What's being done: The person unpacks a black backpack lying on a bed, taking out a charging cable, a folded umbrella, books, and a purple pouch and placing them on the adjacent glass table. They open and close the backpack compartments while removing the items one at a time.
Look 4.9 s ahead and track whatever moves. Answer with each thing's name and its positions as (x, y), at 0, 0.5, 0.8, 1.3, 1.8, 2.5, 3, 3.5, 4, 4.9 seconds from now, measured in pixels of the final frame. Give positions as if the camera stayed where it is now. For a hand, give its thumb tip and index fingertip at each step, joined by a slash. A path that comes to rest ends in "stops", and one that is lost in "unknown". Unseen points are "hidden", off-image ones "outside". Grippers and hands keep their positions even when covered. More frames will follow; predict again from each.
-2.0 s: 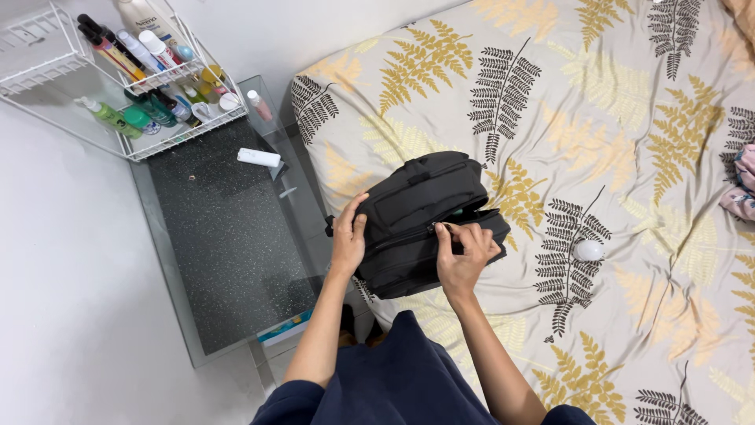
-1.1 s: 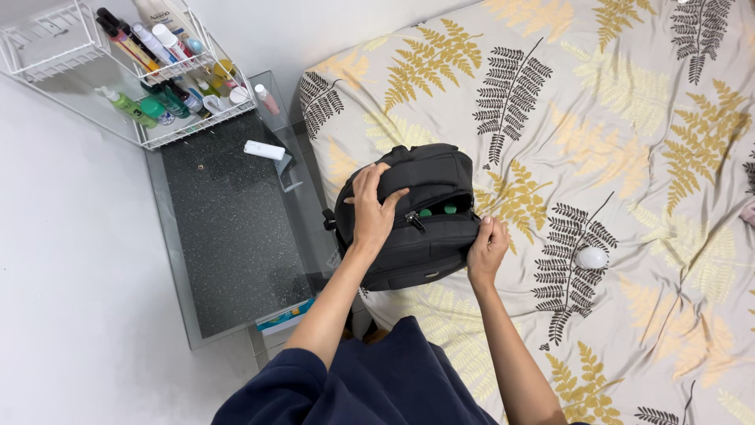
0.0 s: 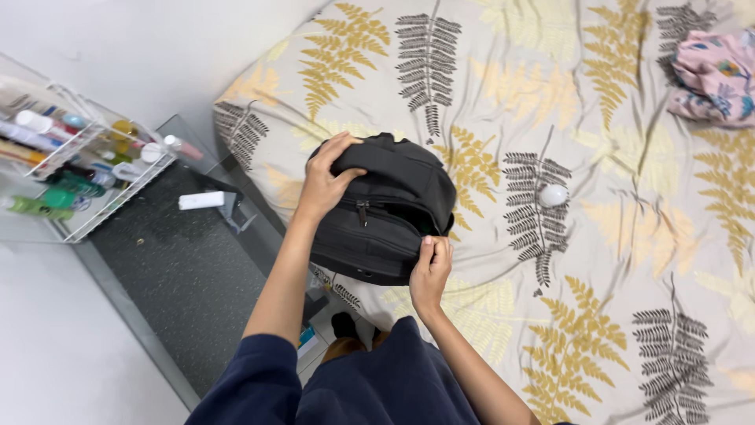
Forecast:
black backpack: (380, 213) (382, 224) (373, 218) (376, 221) (375, 221) (365, 224) (344, 227) (333, 226) (343, 225) (378, 225)
left hand: (366, 171)/(356, 143) (359, 210)/(355, 180) (426, 260)/(426, 251) (419, 263)/(410, 264) (403, 249)/(410, 239) (353, 237)/(332, 204) (356, 243)/(337, 201) (354, 247)/(330, 204) (322, 219)/(311, 195) (357, 202)/(341, 153)
right hand: (427, 238)/(423, 249) (457, 245)/(458, 237) (433, 244)/(438, 235) (451, 245)/(446, 253) (456, 246)/(451, 254) (452, 239)/(443, 248) (418, 232)/(414, 248) (370, 228)/(373, 244) (395, 225)/(400, 225) (431, 257)/(441, 244)

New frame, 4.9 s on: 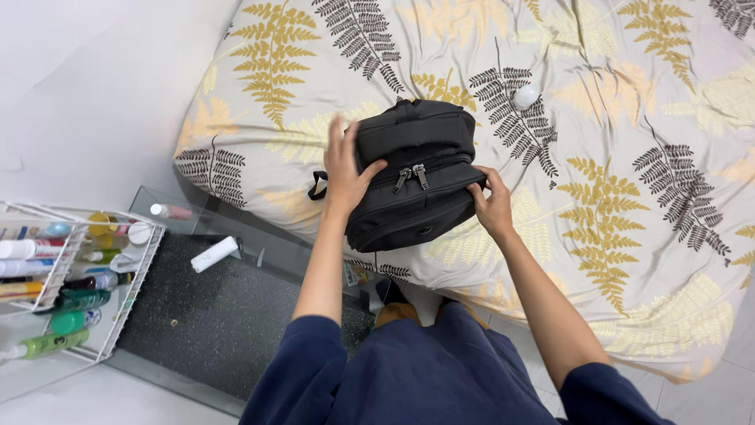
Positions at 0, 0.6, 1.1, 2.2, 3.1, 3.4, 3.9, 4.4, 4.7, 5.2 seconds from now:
black backpack: (413, 175) (393, 185) (456, 209) (699, 219) (705, 212) stops
left hand: (387, 160)/(352, 121) (352, 213)/(348, 206) (409, 188)/(406, 183) (672, 216)/(675, 206) (703, 257)/(727, 215) (604, 289)/(603, 267) (624, 324)/(620, 311) (709, 278)/(704, 266) (730, 243)/(734, 209) (727, 247)/(731, 210)
right hand: (470, 183)/(473, 167) (460, 187)/(463, 185) (527, 206)/(530, 209) outside outside (723, 389)/(716, 375) (736, 333)/(722, 319) outside outside outside

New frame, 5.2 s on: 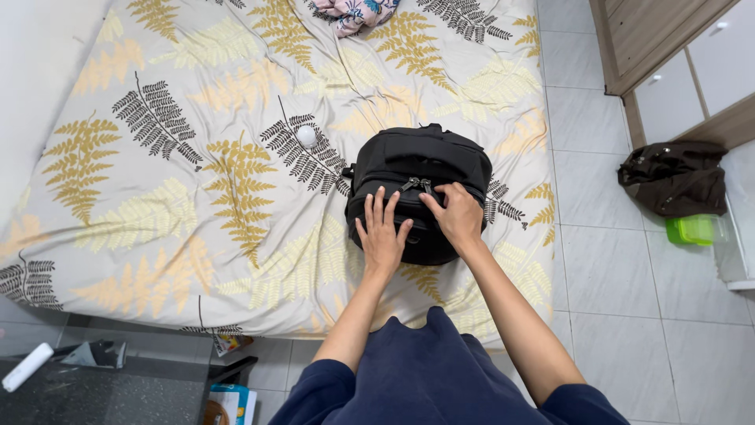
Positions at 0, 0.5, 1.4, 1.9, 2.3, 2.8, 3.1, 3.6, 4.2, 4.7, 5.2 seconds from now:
black backpack: (420, 195) (417, 196) (418, 196) (417, 194) (415, 195) (411, 203) (417, 202) (425, 192) (421, 191) (426, 195) (441, 195)
left hand: (410, 221)/(396, 193) (410, 226)/(395, 197) (440, 222)/(424, 193) (455, 218)/(441, 191) (450, 219)/(437, 197) (446, 229)/(436, 208) (448, 227)/(444, 205) (438, 221)/(436, 198) (415, 182)/(409, 183) (395, 180)/(394, 184) (369, 194)/(371, 197)
right hand: (423, 197)/(439, 191) (434, 190)/(436, 196) (484, 189)/(481, 200) (504, 196)/(503, 206) (502, 208)/(504, 218) (489, 216)/(492, 224) (492, 220)/(491, 229) (496, 205)/(503, 197) (442, 204)/(452, 188) (450, 194)/(450, 194) (394, 199)/(401, 188)

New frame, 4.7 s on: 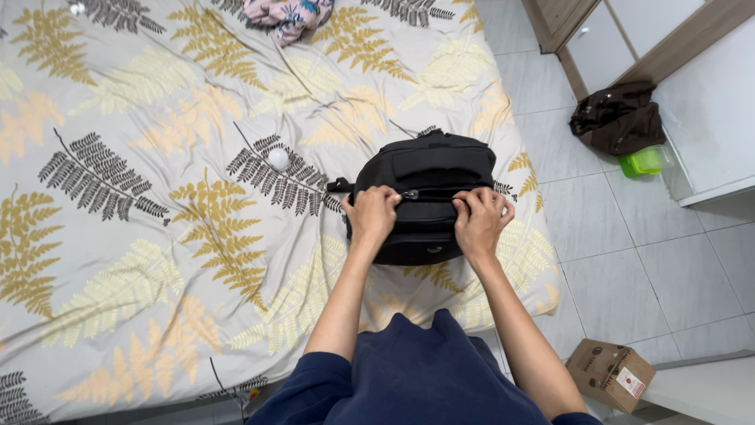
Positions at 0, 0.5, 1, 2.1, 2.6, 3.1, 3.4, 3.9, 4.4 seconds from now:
black backpack: (422, 198) (442, 197) (448, 201) (444, 203) (425, 199) (418, 197) (418, 189) (418, 189) (421, 195)
left hand: (395, 195)/(394, 199) (365, 210)/(367, 212) (359, 213)/(360, 217) (359, 206)/(352, 203) (429, 265)/(413, 216) (434, 275)/(432, 238) (445, 287)/(433, 260) (456, 279)/(448, 236) (479, 277)/(476, 234)
right hand: (457, 200)/(457, 199) (403, 218)/(408, 204) (402, 226)/(395, 211) (406, 230)/(410, 209) (436, 233)/(443, 215) (455, 196)/(448, 167) (455, 172)/(450, 145) (457, 177)/(450, 146) (458, 202)/(446, 196)

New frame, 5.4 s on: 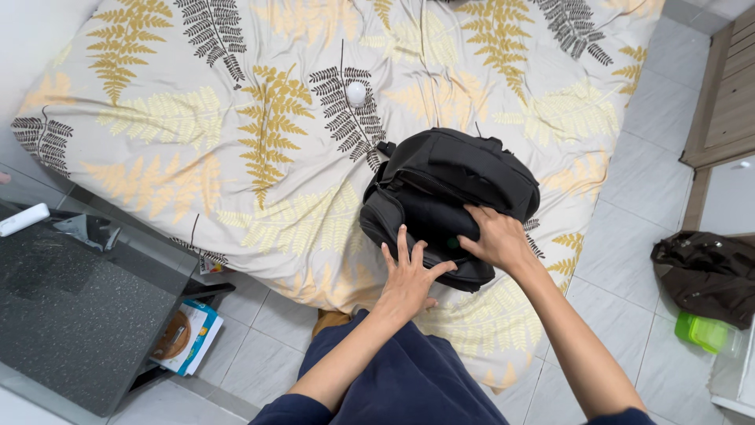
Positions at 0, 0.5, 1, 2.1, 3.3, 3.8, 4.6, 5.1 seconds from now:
folded black umbrella: (446, 218) (463, 225) (299, 179) (315, 181) (306, 181) stops
left hand: (433, 306)/(454, 267) (437, 282)/(443, 253) (285, 224)/(286, 215) (261, 214)/(266, 208) (396, 267)/(403, 242) (386, 270)/(393, 249) (400, 250)/(395, 252) (399, 249)/(395, 252)
right hand: (462, 240)/(468, 205) (484, 267)/(506, 234) (324, 208)/(317, 210) (310, 204)/(324, 199) (443, 209)/(432, 182) (452, 191)/(434, 171) (404, 242)/(401, 214) (399, 238)/(406, 224)

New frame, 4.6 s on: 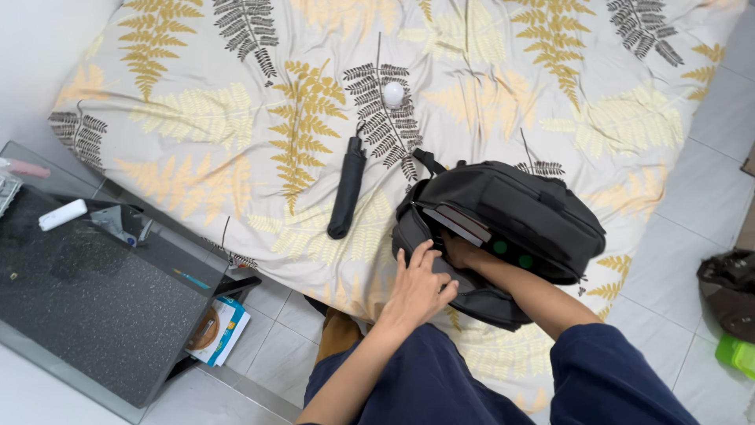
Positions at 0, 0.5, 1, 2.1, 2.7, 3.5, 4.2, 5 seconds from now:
black backpack: (500, 240) (501, 238) (496, 237) (491, 216) (491, 216) (491, 216) (491, 216) hidden
black charging cable with adapter: hidden hidden (454, 257) (457, 266) (433, 270) (305, 289) (173, 369) (96, 318)
left hand: (455, 286)/(447, 285) (453, 285)/(447, 285) (453, 287)/(445, 285) (420, 229)/(446, 236) (410, 247)/(411, 250) (281, 315)/(307, 246) (184, 384)/(174, 346) (76, 310)/(73, 316)
right hand: (444, 256)/(441, 226) (442, 256)/(449, 239) (465, 265)/(473, 244) (462, 288)/(468, 260) (454, 260)/(465, 234) (336, 314)/(329, 277) (152, 322)/(152, 296) (113, 337)/(128, 295)

